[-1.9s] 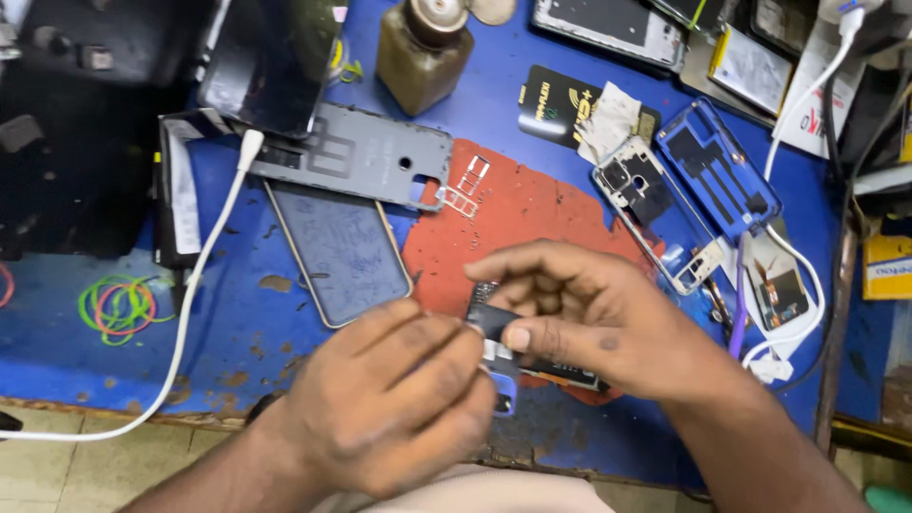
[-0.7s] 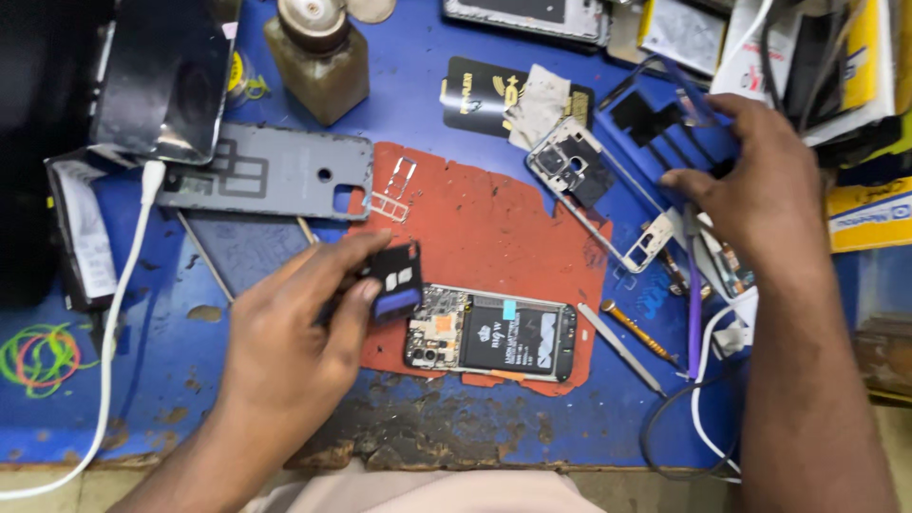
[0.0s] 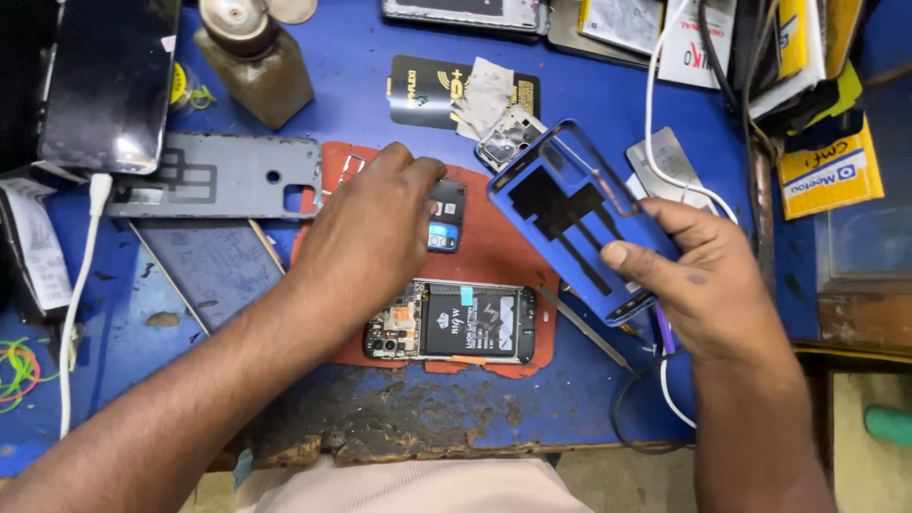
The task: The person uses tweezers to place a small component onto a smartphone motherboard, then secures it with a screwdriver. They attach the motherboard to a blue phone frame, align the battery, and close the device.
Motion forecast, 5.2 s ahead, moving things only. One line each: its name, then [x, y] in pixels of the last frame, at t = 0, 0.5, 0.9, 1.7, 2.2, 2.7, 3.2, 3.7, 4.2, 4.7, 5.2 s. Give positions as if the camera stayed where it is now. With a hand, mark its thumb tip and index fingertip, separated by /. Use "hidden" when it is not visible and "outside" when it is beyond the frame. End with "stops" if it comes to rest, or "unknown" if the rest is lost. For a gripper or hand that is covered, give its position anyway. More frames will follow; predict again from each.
blue phone back cover: [581, 221] [500, 265] [499, 347] [461, 415] [457, 420] [462, 413] [453, 413] [448, 416] [447, 417] [444, 418] [438, 424]
left hand: [428, 206]/[433, 176] [418, 249]/[433, 207] [404, 350]/[418, 318] [411, 449]/[402, 428] [420, 470]/[407, 442] [406, 456]/[414, 423] [407, 459]/[419, 381] [425, 466]/[432, 394] [433, 463]/[442, 396] [431, 452]/[440, 389] [418, 466]/[430, 386]
right hand: [614, 253]/[605, 224] [560, 301]/[554, 273] [531, 375]/[547, 304] [540, 435]/[486, 376] [528, 435]/[462, 374] [545, 451]/[472, 370] [583, 434]/[490, 386] [574, 460]/[484, 396] [563, 472]/[484, 398] [569, 459]/[482, 402] [548, 456]/[495, 412]

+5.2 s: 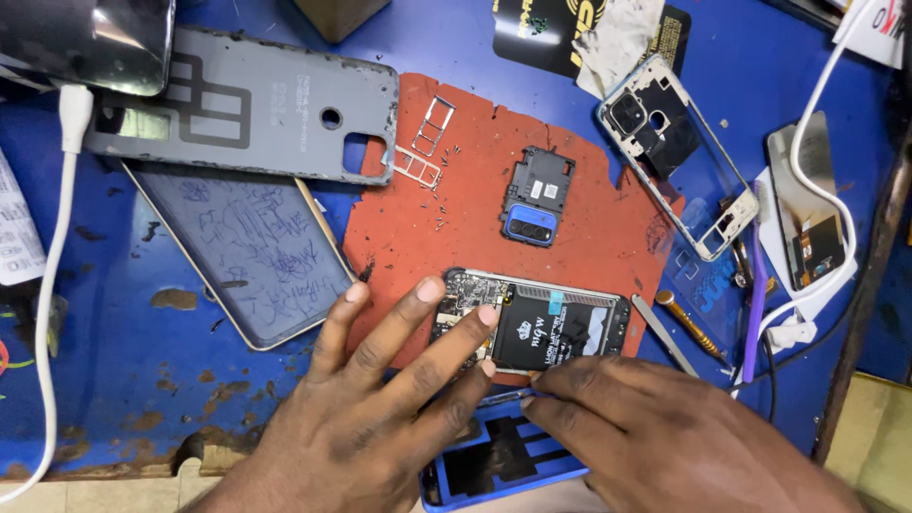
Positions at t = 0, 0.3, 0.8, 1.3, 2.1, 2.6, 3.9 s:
black motherboard cover with blue camera lens: [539, 197] [539, 197] [539, 197] [537, 185] [466, 315] [467, 316] [459, 309]
blue phone back cover: [510, 450] [493, 437] [500, 415] [523, 417] [525, 420] [523, 419] [520, 427]
left hand: [455, 461]/[476, 376] [426, 430]/[471, 367] [413, 452]/[445, 399] [452, 471]/[434, 392] [411, 442]/[436, 376] [410, 436]/[437, 364] [422, 451]/[447, 360]
right hand: [593, 461]/[541, 407] [568, 451]/[530, 401] [550, 488]/[528, 405] [525, 228]/[544, 118] [482, 314]/[475, 259] [470, 333]/[473, 264] [468, 356]/[469, 269]

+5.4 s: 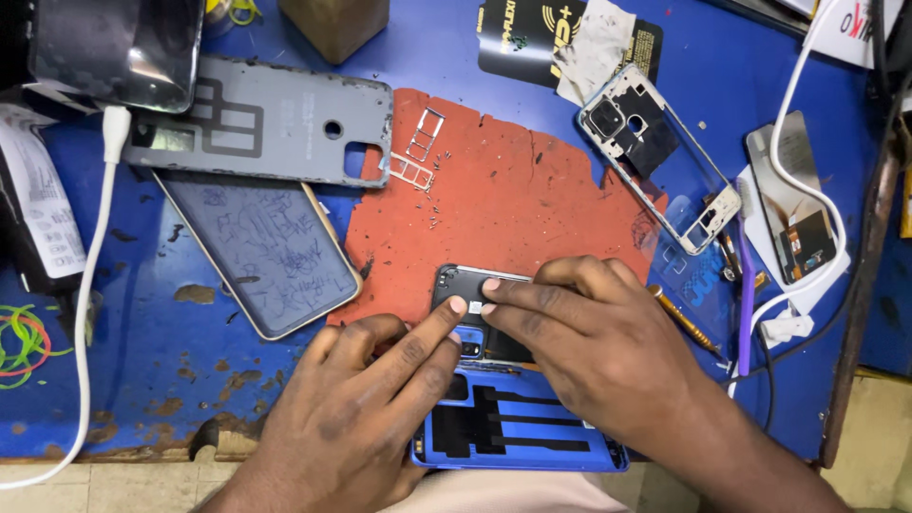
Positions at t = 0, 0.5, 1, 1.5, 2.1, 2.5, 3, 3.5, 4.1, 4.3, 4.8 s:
blue phone back cover: [519, 422] [515, 420] [515, 420] [503, 422] [509, 420] [498, 425] [491, 415] [511, 410] stops
gold precision screwdriver: [687, 322] [687, 322] [687, 322] [687, 322] [687, 322] [687, 322] [688, 318] [738, 44] outside outside [712, 86]
left hand: [435, 426]/[442, 347] [434, 427]/[451, 337] [432, 433]/[452, 336] [412, 423]/[443, 333] [428, 427]/[453, 326] [399, 429]/[439, 335] [394, 434]/[437, 325] [412, 420]/[446, 330] [412, 427]/[452, 333] [411, 431]/[454, 334] [404, 431]/[446, 334]
right hand: [528, 358]/[490, 307] [538, 350]/[486, 315] [656, 317]/[627, 303] [631, 388]/[599, 361] [551, 366]/[498, 339] [536, 374]/[497, 350] [687, 334]/[709, 291] [695, 59]/outside outside outside [692, 97]/[721, 58]

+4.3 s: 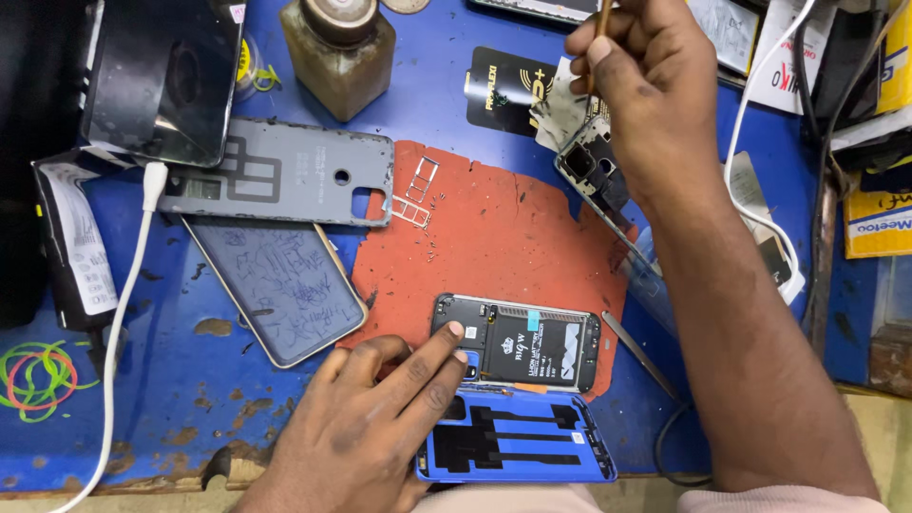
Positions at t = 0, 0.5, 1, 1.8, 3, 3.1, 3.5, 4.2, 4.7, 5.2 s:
black motherboard cover with blue camera lens: [460, 331] [459, 332] [448, 328] [444, 328] [465, 360] stops
blue phone back cover: [513, 436] [509, 437] [499, 435] [480, 427] [486, 432] stops
gold precision screwdriver: [600, 36] [662, 139] [680, 211] [701, 271] [857, 298] [855, 264] [585, 53] [634, 221] [641, 279] [640, 299]
left hand: [410, 459]/[449, 363] [402, 460]/[441, 363] [396, 453]/[440, 352] [421, 488]/[423, 358] [595, 307]/[619, 294] [598, 304]/[620, 282] [423, 152]/[437, 143] [526, 290]/[538, 224] [527, 305]/[522, 295] [524, 305]/[516, 298]
right hand: [593, 34]/outside [648, 147]/[670, 115] [662, 216]/[699, 165] [677, 275]/[729, 237] [814, 289]/outside [806, 259]/outside [553, 64]/[601, 19] [628, 236]/[681, 187] [622, 296]/[688, 263] [613, 309]/[685, 291]

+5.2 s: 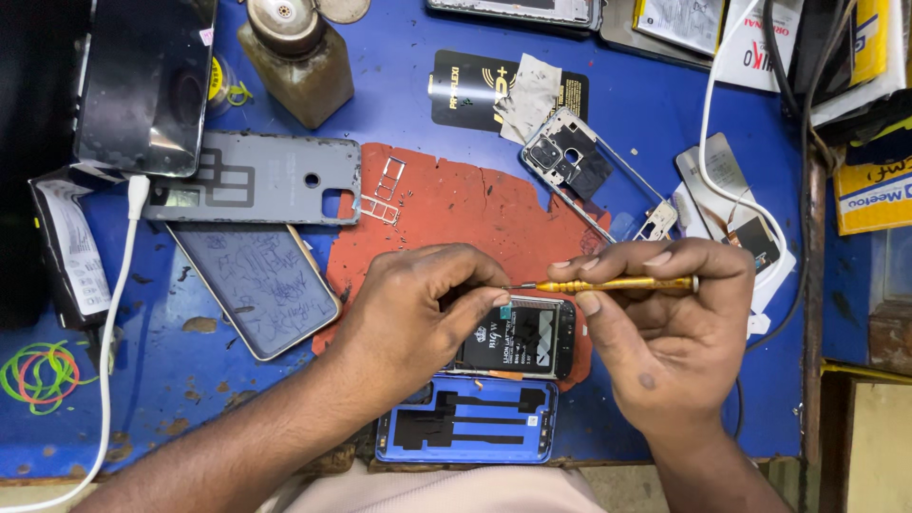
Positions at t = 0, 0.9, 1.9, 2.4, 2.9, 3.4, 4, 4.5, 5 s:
gold precision screwdriver: [613, 285] [555, 310] hidden hidden hidden [570, 308] [545, 320] [541, 382] [504, 391]
left hand: [502, 297]/[495, 290] [422, 351]/[444, 326] [425, 357]/[444, 329] [414, 353]/[441, 324] [415, 347]/[440, 317] [452, 325]/[435, 313] [450, 330]/[428, 313] [438, 360]/[446, 338] [441, 357]/[448, 331]
right hand: [589, 296]/[655, 274] [544, 321]/[577, 303] [497, 338]/[495, 318] [476, 316]/[483, 293] [470, 319]/[483, 293] [538, 324]/[600, 280] [517, 331]/[568, 301] [528, 394]/[569, 372] [502, 403]/[521, 402]

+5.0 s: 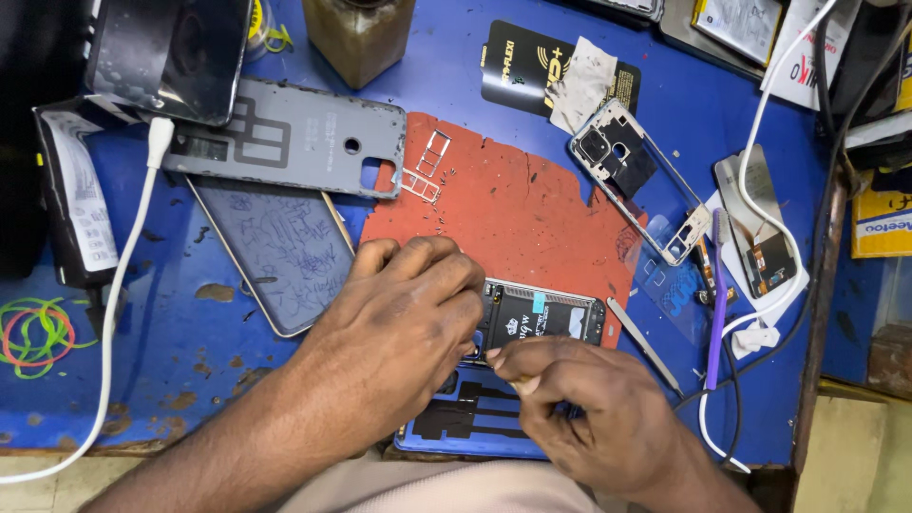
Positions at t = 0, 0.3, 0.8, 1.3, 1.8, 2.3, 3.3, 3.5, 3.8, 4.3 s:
gold precision screwdriver: [522, 383] hidden hidden hidden [566, 350] [562, 352] hidden hidden hidden [453, 369]
left hand: [462, 344]/[471, 317] [460, 342]/[465, 316] [451, 348]/[463, 313] [452, 348]/[458, 320] [476, 345]/[468, 319] [469, 338]/[466, 310] [423, 313]/[438, 277] [423, 315]/[440, 279] [446, 324]/[458, 282] [436, 319]/[453, 271]
right hand: [517, 396]/[543, 397] [502, 413]/[514, 393] [490, 399]/[503, 377] [479, 393]/[493, 374] [538, 360]/[596, 342] [535, 355]/[598, 343] [488, 386]/[515, 391] [487, 390]/[508, 395] [470, 404]/[479, 381] [448, 407]/[455, 382]

